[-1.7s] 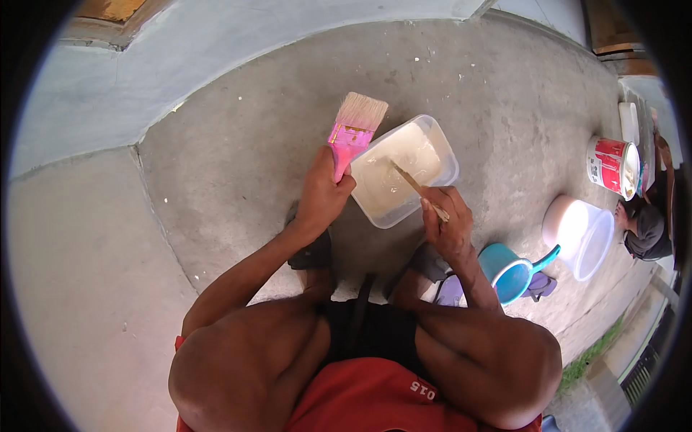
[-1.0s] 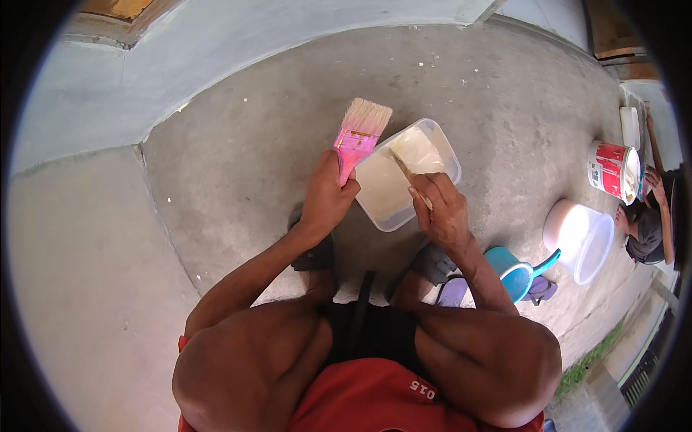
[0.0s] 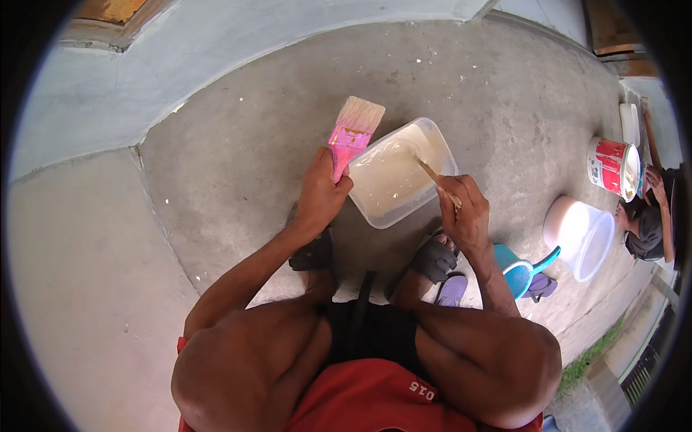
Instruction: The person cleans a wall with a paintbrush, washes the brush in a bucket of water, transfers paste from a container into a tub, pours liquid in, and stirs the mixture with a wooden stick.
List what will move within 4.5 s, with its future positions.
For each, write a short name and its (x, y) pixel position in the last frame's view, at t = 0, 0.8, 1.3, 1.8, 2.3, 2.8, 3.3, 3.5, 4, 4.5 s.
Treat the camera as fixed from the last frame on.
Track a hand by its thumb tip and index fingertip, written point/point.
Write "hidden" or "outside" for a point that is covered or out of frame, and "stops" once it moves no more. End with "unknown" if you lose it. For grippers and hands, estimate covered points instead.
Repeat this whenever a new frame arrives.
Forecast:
wooden stirring stick: (436, 178) (431, 170) (417, 214) (431, 189) (411, 193) (418, 207) (431, 190) (401, 204) (393, 215) (401, 216)
right hand: (437, 193)/(439, 183) (434, 185)/(437, 174) (419, 221)/(421, 212) (434, 205)/(437, 193) (420, 216)/(422, 201) (423, 225)/(424, 209) (428, 211)/(432, 196) (410, 223)/(412, 207) (405, 232)/(404, 216) (410, 232)/(410, 217)

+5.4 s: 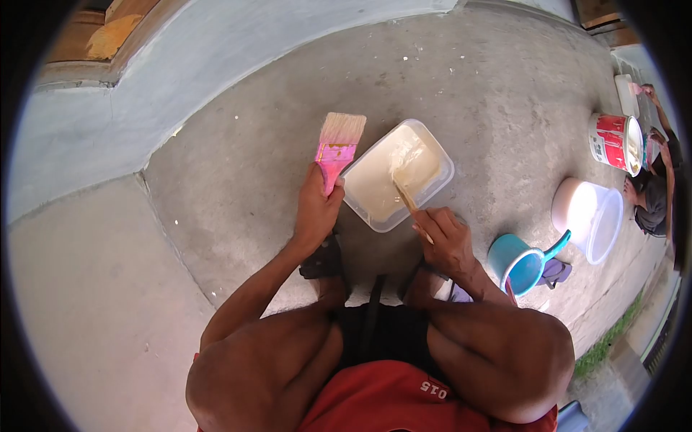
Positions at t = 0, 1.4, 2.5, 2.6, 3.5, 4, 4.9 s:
wooden stirring stick: (412, 208) (413, 201) (439, 180) (438, 186) (433, 193) (436, 188) (403, 199)
right hand: (420, 222)/(421, 208) (423, 222)/(421, 208) (442, 196)/(444, 183) (440, 199)/(442, 187) (438, 196)/(438, 188) (437, 195)/(438, 185) (419, 202)/(419, 194)

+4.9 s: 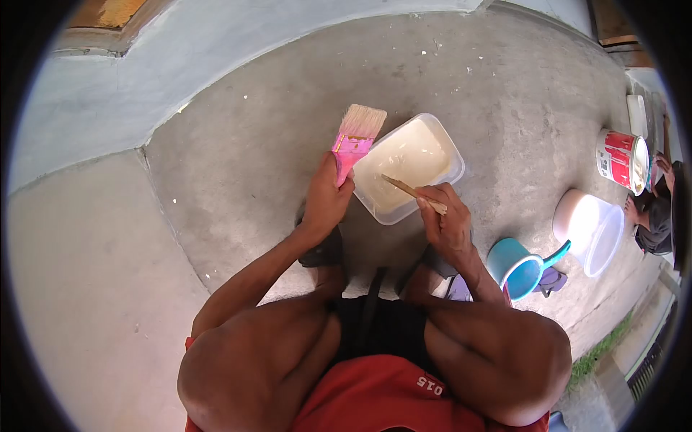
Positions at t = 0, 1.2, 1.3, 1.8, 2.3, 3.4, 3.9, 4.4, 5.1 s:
wooden stirring stick: (414, 193) (443, 184) (427, 199) (440, 196) (453, 191) (439, 193) (440, 194) (433, 193) (446, 190)
right hand: (430, 198)/(430, 190) (444, 192)/(445, 183) (440, 200)/(440, 192) (453, 193)/(454, 185) (460, 191)/(461, 184) (460, 190)/(460, 184) stops

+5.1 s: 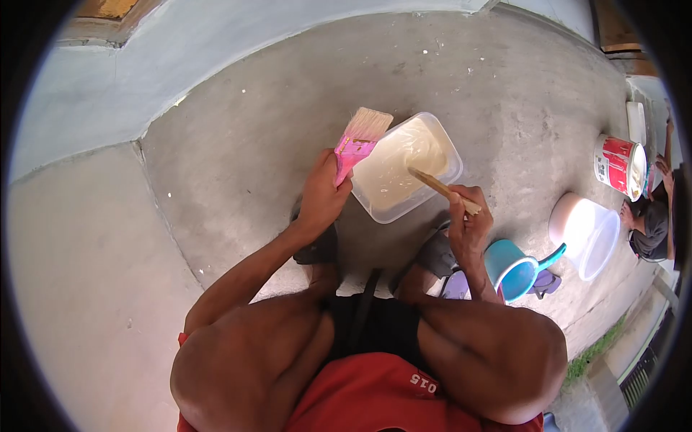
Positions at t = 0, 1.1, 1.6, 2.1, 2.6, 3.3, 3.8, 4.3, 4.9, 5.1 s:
pink paintbrush: (356, 144) hidden (344, 169) (345, 174) (344, 177) (358, 180) (351, 178) (349, 162) (344, 151) (349, 151)
wooden stirring stick: (443, 190) (441, 195) (430, 203) (423, 191) (420, 195) (439, 191) (426, 203) (429, 205) (419, 203) (418, 203)
right hand: (453, 191)/(453, 186) (451, 194)/(452, 187) (433, 210)/(440, 201) (423, 207)/(428, 193) (426, 210)/(429, 196) (439, 209)/(443, 196) (428, 219)/(431, 206) (432, 225)/(434, 205) (447, 178)/(446, 181) (443, 181)/(446, 186)

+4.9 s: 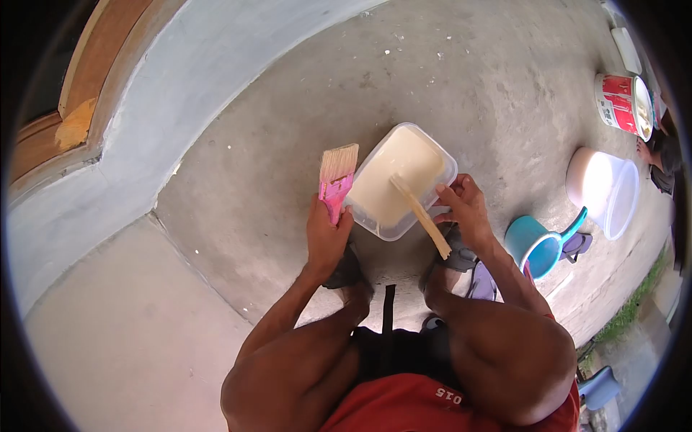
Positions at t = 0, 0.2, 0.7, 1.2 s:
pink paintbrush: (336, 183) (340, 183) (289, 298) hidden
wooden stirring stick: (421, 215) (419, 216) (454, 363) hidden
clear rectangular plastic tub: (400, 181) (399, 182) (413, 285) hidden
left hand: (347, 211)/(339, 203) (344, 210)/(338, 199) (307, 345)/(288, 325) unknown
right hand: (442, 184)/(444, 184) (439, 187)/(445, 189) (494, 303)/(510, 289) unknown

